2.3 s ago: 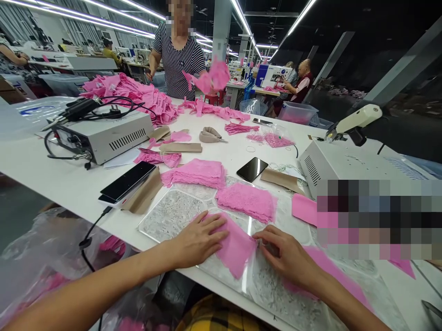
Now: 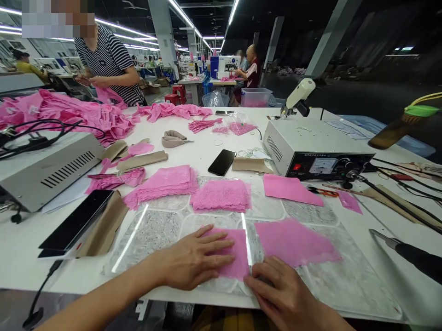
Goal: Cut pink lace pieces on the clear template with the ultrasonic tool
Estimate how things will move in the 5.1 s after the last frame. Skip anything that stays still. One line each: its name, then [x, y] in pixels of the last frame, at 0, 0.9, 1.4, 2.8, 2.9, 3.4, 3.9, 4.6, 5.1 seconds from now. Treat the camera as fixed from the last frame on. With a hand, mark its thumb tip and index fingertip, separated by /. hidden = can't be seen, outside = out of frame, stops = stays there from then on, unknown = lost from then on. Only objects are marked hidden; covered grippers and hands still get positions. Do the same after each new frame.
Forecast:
black ultrasonic cutting tool: [423, 260] [423, 260] [423, 260] [423, 260] [423, 260] [423, 260] [423, 260] outside outside
left hand: [217, 275]/[236, 261] [270, 266]/[282, 257] [262, 264]/[282, 259] [275, 251]/[293, 255] [288, 249]/[303, 251] [316, 263]/[330, 259] [317, 265]/[338, 258] [317, 265]/[335, 256] [318, 265]/[333, 256]
right hand: [260, 285]/[245, 283] [353, 249]/[343, 242] [332, 241]/[324, 231] [357, 251]/[347, 247] [365, 260]/[351, 251] [364, 271]/[347, 254] [367, 272]/[352, 255] outside outside

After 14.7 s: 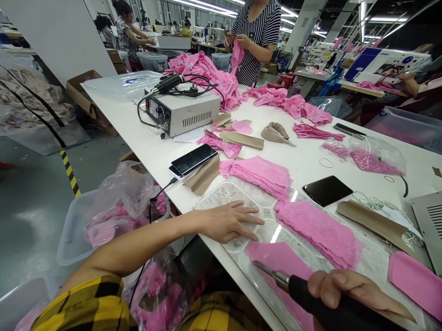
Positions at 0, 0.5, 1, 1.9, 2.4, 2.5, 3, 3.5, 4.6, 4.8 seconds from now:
black ultrasonic cutting tool: hidden hidden hidden [391, 304] [388, 296] [374, 292] [346, 280] outside outside hidden
left hand: [240, 232]/[256, 243] [231, 232]/[248, 252] [232, 233]/[250, 251] [232, 234]/[250, 247] [237, 237]/[248, 247] [237, 237]/[249, 247] [236, 237]/[248, 247] [238, 236]/[256, 245] [289, 294]/[307, 289] [287, 291]/[307, 290]

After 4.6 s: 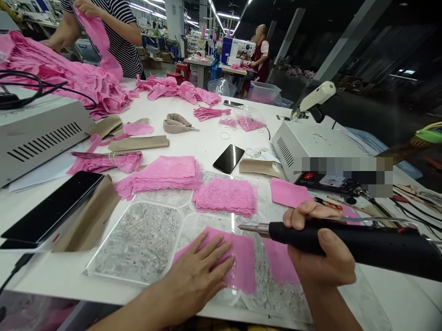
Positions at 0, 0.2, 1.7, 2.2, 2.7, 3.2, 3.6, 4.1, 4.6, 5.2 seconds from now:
black ultrasonic cutting tool: [342, 242] [358, 256] [350, 258] [304, 237] [275, 228] [316, 219] [374, 241] [378, 257] [365, 286] [367, 290]
left hand: [224, 279]/[235, 261] [223, 278]/[235, 261] [224, 284]/[236, 263] [228, 288]/[236, 264] [230, 288]/[236, 265] [224, 279]/[236, 260] [264, 297]/[271, 275] [242, 281]/[253, 270] [243, 314]/[249, 292] [244, 316]/[249, 292]
right hand: [320, 229]/[313, 218] [336, 243]/[326, 230] [329, 245]/[326, 240] [284, 223]/[283, 217] [254, 216]/[253, 212] [290, 210]/[289, 204] [351, 228]/[345, 222] [363, 246]/[351, 238] [363, 283]/[341, 269] [355, 286]/[339, 275]

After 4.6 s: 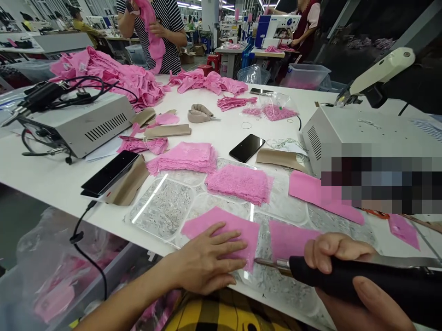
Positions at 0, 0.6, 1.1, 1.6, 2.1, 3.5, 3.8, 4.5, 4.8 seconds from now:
black ultrasonic cutting tool: [366, 280] [366, 283] [373, 269] [360, 261] [323, 240] [279, 211] [270, 208] [247, 206] [243, 208]
left hand: [235, 280]/[245, 266] [235, 281]/[245, 266] [235, 280]/[245, 260] [236, 280]/[244, 259] [210, 256]/[218, 237] [197, 251]/[203, 234] [192, 252]/[197, 235] [183, 258]/[189, 240] [180, 258]/[186, 242]
right hand: [362, 277]/[342, 260] [350, 276]/[336, 265] [356, 257]/[345, 247] [339, 249]/[333, 241] [316, 228]/[313, 223] [262, 202]/[262, 199] [257, 201]/[255, 195] [238, 198]/[238, 195] [235, 199]/[235, 196]

